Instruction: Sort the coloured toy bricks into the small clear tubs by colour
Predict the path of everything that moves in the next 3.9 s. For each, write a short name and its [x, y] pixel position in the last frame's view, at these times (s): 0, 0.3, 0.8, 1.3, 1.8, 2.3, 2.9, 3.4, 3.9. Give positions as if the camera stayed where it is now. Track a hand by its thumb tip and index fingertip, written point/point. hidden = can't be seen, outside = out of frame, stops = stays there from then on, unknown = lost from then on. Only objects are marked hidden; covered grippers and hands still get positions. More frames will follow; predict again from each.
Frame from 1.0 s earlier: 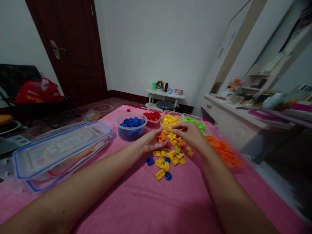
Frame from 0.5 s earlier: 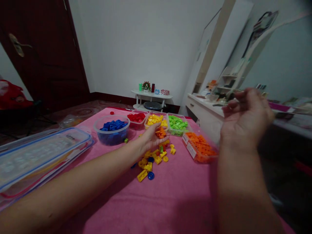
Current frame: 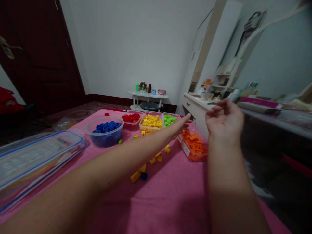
left hand: [189, 115]/[193, 123] [154, 125]/[155, 126] [141, 140]/[148, 135] [143, 137]/[146, 137] [137, 143]/[143, 142] [141, 143]/[145, 143] [145, 144]/[146, 144] [148, 135]/[146, 133] [150, 135]/[150, 135]
right hand: [224, 101]/[225, 101] [174, 111]/[174, 111] [150, 142]/[145, 131] [160, 136]/[157, 135] [171, 167]/[170, 160] [161, 148]/[157, 146] [158, 147]/[156, 147] [154, 133]/[152, 131] [147, 133]/[149, 133]

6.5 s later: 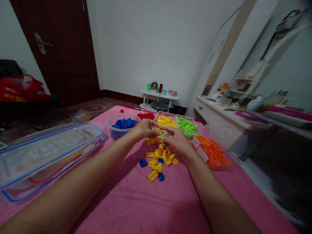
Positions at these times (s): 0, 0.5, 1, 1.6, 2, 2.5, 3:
left hand: [159, 132]/[159, 128] [159, 130]/[159, 131] [152, 140]/[155, 138] [147, 142]/[150, 139] [157, 136]/[159, 138] [145, 163]/[148, 159] [146, 136]/[150, 134]
right hand: [160, 138]/[158, 128] [162, 134]/[162, 130] [173, 123]/[171, 121] [165, 135]/[161, 131] [162, 137]/[160, 131] [169, 152]/[169, 152] [172, 157]/[170, 156]

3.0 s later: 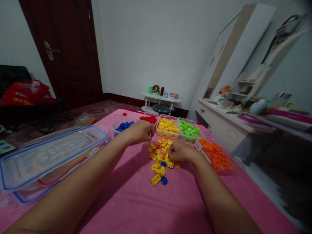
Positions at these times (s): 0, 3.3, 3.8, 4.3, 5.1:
few small orange bricks: hidden [178, 140] [177, 139] [177, 139] [191, 131]
left hand: [149, 139]/[153, 137] [166, 139]/[165, 138] [166, 137]/[165, 137] [169, 138]/[168, 138] [177, 131]/[178, 130]
right hand: [174, 160]/[173, 160] [173, 140]/[173, 139] [173, 140]/[172, 139] [173, 140]/[172, 139] [190, 125]/[189, 127]

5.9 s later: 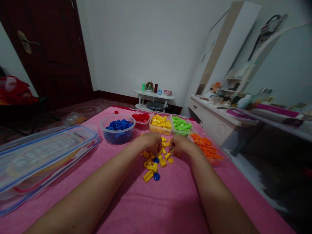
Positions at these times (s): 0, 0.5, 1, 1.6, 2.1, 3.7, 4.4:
blue round brick: [156, 161] [156, 161] [156, 161] [156, 161] hidden [160, 134] hidden
blue round brick: [156, 176] [156, 176] [156, 176] [156, 176] [156, 176] [161, 135] hidden
left hand: [155, 157]/[159, 153] [158, 136]/[157, 139] [150, 136]/[152, 137] [154, 162]/[157, 158] [158, 164]/[160, 156] [162, 125]/[166, 128] [139, 109]/[138, 113]
right hand: [175, 155]/[172, 151] [172, 141]/[168, 138] [183, 125]/[183, 119] [168, 153]/[167, 153] [169, 150]/[169, 150] [163, 127]/[163, 127] [143, 143]/[144, 141]

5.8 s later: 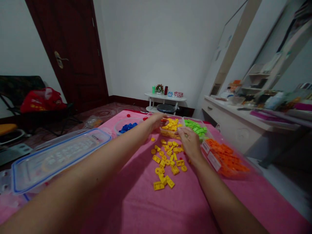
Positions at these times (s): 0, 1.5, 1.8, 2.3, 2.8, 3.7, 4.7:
right hand: [180, 129]/[175, 134] [187, 127]/[183, 131] [187, 127]/[184, 131] [189, 126]/[185, 130] [187, 126]/[183, 131] [183, 129]/[180, 134] [255, 110]/[242, 115]

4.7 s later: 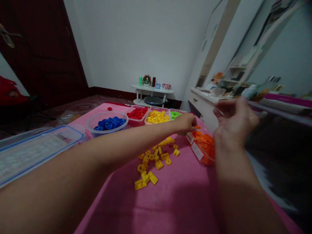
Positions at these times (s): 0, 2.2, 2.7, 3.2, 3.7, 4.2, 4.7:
handful of yellow bricks: hidden hidden hidden hidden [140, 140] [148, 135] hidden
right hand: [238, 98]/[224, 104] [161, 136]/[157, 132] [165, 139]/[160, 139] unknown

